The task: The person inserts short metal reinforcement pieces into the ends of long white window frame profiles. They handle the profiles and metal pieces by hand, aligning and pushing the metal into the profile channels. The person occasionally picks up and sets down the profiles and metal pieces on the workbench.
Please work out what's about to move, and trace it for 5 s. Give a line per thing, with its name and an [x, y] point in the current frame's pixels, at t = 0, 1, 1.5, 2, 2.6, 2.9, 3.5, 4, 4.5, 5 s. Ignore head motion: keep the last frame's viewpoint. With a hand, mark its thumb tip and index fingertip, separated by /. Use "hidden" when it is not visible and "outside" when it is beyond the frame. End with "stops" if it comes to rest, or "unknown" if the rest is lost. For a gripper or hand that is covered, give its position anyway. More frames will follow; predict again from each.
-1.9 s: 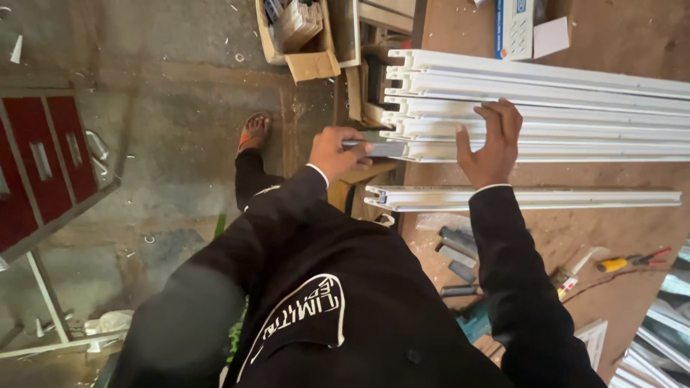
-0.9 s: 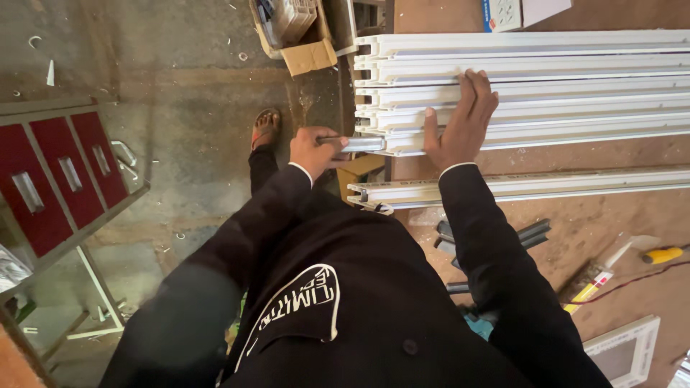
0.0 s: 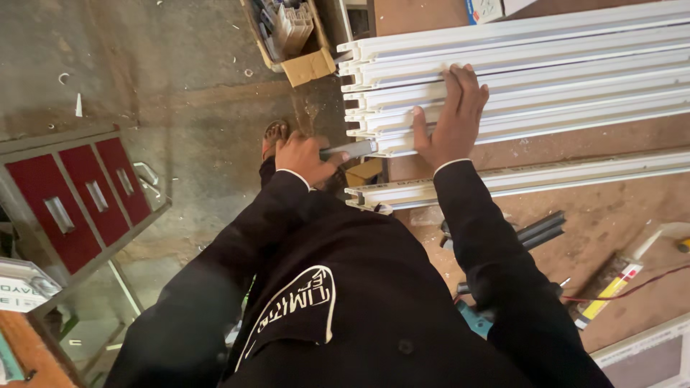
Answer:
short grey metal reinforcement piece: [347, 151] [349, 149] [356, 147] [351, 148] [366, 149] [370, 155] [378, 159] hidden hidden hidden
long white window frame profile: [539, 123] [539, 123] [539, 123] [539, 123] [531, 129] [532, 133] [538, 134] [555, 116] [558, 124] [558, 124]
left hand: [347, 157]/[327, 146] [350, 155]/[337, 150] [367, 150]/[342, 147] [342, 151]/[337, 145] [351, 159]/[352, 156] [361, 161]/[358, 164] [380, 160]/[353, 136] [376, 153]/[363, 141] [340, 149]/[332, 137] [280, 154]/[279, 143]
right hand: [418, 108]/[446, 73] [417, 109]/[446, 70] [412, 112]/[440, 70] [413, 112]/[439, 72] [417, 159]/[412, 151] [417, 163]/[418, 159] [418, 169]/[417, 161] [473, 177]/[476, 164] [469, 220]/[474, 211] [499, 208]/[507, 207]

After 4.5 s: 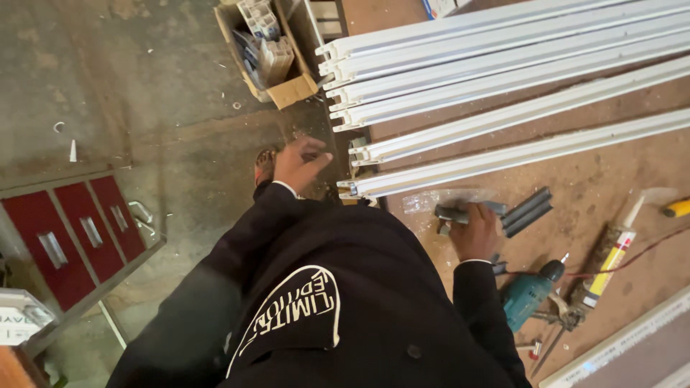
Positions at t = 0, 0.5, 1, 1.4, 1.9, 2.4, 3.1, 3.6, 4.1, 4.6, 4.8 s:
short grey metal reinforcement piece: [483, 208] [480, 203] [378, 156] [319, 131] [278, 148] [311, 134] [317, 141] [313, 141] [310, 140] [310, 140] [315, 139]
left hand: [330, 155]/[322, 145] [274, 159]/[273, 150] [318, 167]/[325, 142] [281, 167]/[292, 150] [266, 163]/[265, 165] [295, 139]/[297, 140] [293, 145]/[285, 143] [294, 143]/[291, 143] [290, 143]/[277, 133] [293, 144]/[295, 133] [299, 142]/[301, 131]
right hand: [457, 217]/[461, 207] [483, 200]/[490, 199] [397, 151]/[391, 135] [335, 126]/[330, 106] [366, 126]/[376, 103] [381, 125]/[389, 96] [375, 128]/[387, 102] stops

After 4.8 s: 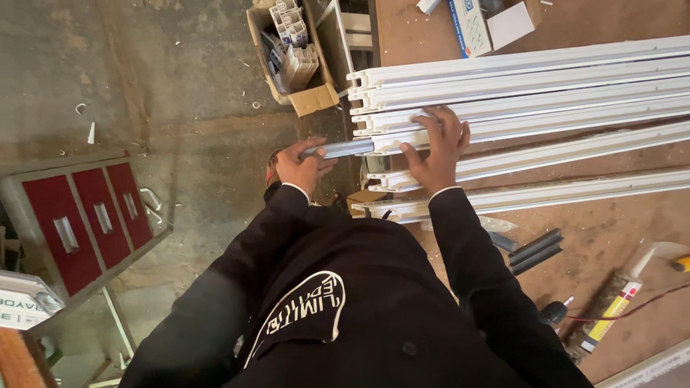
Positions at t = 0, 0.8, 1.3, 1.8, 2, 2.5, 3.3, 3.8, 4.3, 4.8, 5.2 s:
short grey metal reinforcement piece: [337, 150] [354, 144] [365, 140] [364, 142] [366, 142] hidden hidden hidden hidden hidden hidden
short grey metal reinforcement piece: hidden hidden hidden hidden hidden hidden [491, 213] [504, 222] [461, 206] [407, 205] [398, 185]
left hand: [322, 152]/[324, 140] [398, 139]/[346, 123] [350, 148]/[341, 130] [361, 143]/[358, 142] [362, 141]/[353, 134] [358, 143]/[341, 125] [293, 145]/[291, 133] [290, 157]/[290, 149] [377, 157]/[393, 155] [377, 209]/[387, 180] [374, 198]/[385, 162]
right hand: [399, 144]/[413, 123] [397, 143]/[413, 122] [396, 140]/[412, 121] [396, 141]/[410, 122] [397, 140]/[411, 121] [392, 139]/[408, 115] [487, 231]/[501, 218] [511, 232]/[512, 226] [482, 195]/[488, 194] [429, 185]/[479, 151] [437, 191]/[464, 139]

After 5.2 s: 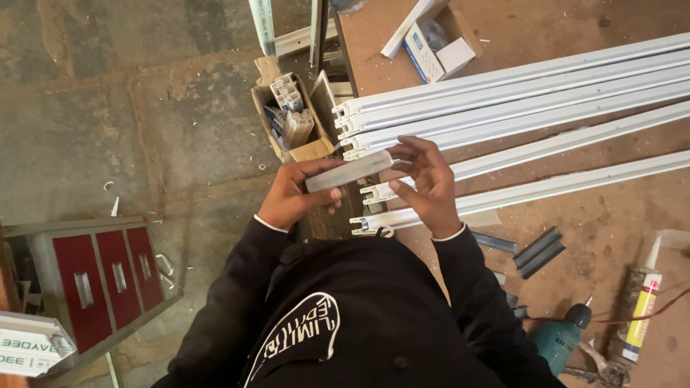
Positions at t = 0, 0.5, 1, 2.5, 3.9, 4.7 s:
short grey metal reinforcement piece: [348, 171] [328, 166] [332, 168] [342, 160] [353, 159] [360, 155]
left hand: [337, 193]/[346, 164] [320, 172]/[325, 161] [325, 169]/[330, 164] [328, 161]/[334, 158] [344, 151]/[307, 143] [340, 153]/[344, 148]
right hand: [390, 182]/[403, 137] [410, 153]/[421, 133] [406, 151]/[418, 131] [402, 154]/[407, 145] stops

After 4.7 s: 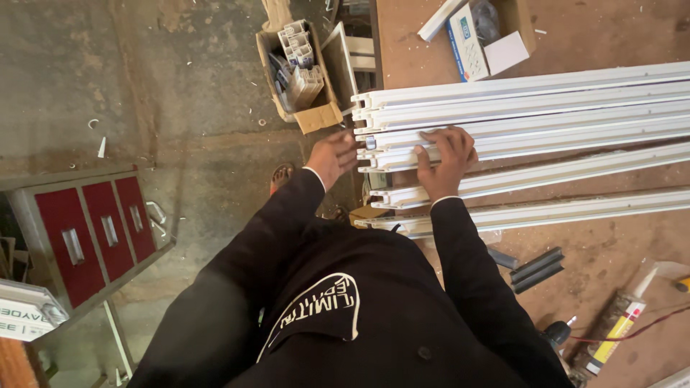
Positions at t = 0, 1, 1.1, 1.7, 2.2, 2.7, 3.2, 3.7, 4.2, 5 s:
short grey metal reinforcement piece: [502, 259] [502, 259] [502, 259] [514, 228] [555, 242] [583, 238] [501, 210] [470, 188] [437, 160] [395, 133]
left hand: [348, 139]/[352, 132] [367, 148]/[362, 136] [359, 148]/[353, 135] [290, 149]/[291, 143] [346, 162]/[345, 151] [398, 166]/[396, 142] [441, 182]/[437, 146] [417, 154]/[418, 146] [368, 130]/[375, 129] [331, 124]/[339, 122]
right hand: [416, 149]/[422, 140] [411, 147]/[417, 138] [414, 147]/[424, 133] [500, 247]/[512, 231] [522, 240]/[539, 229] [563, 210]/[551, 187] [468, 174]/[454, 155] [438, 172]/[430, 152] [552, 158]/[528, 133] [472, 155]/[477, 127]

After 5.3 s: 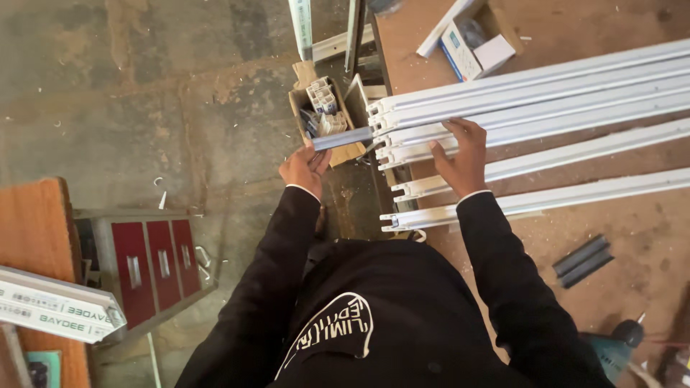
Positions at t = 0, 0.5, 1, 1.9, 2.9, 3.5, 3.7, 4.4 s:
short grey metal reinforcement piece: [342, 138] [348, 126] [355, 127] [352, 127] [362, 139] [376, 150] [372, 152] [367, 153]
left hand: [307, 144]/[312, 144] [315, 132]/[320, 134] [323, 131]/[327, 134] [338, 123]/[341, 128] [358, 136]/[360, 147] [372, 150]/[378, 154] [367, 155]/[371, 158] [362, 161]/[362, 165]
right hand: [433, 144]/[444, 124] [416, 129]/[425, 102] [413, 131]/[423, 107] [411, 134]/[421, 110] [433, 169]/[456, 150] [438, 170]/[459, 150] [443, 170]/[461, 147] [432, 154]/[450, 138]

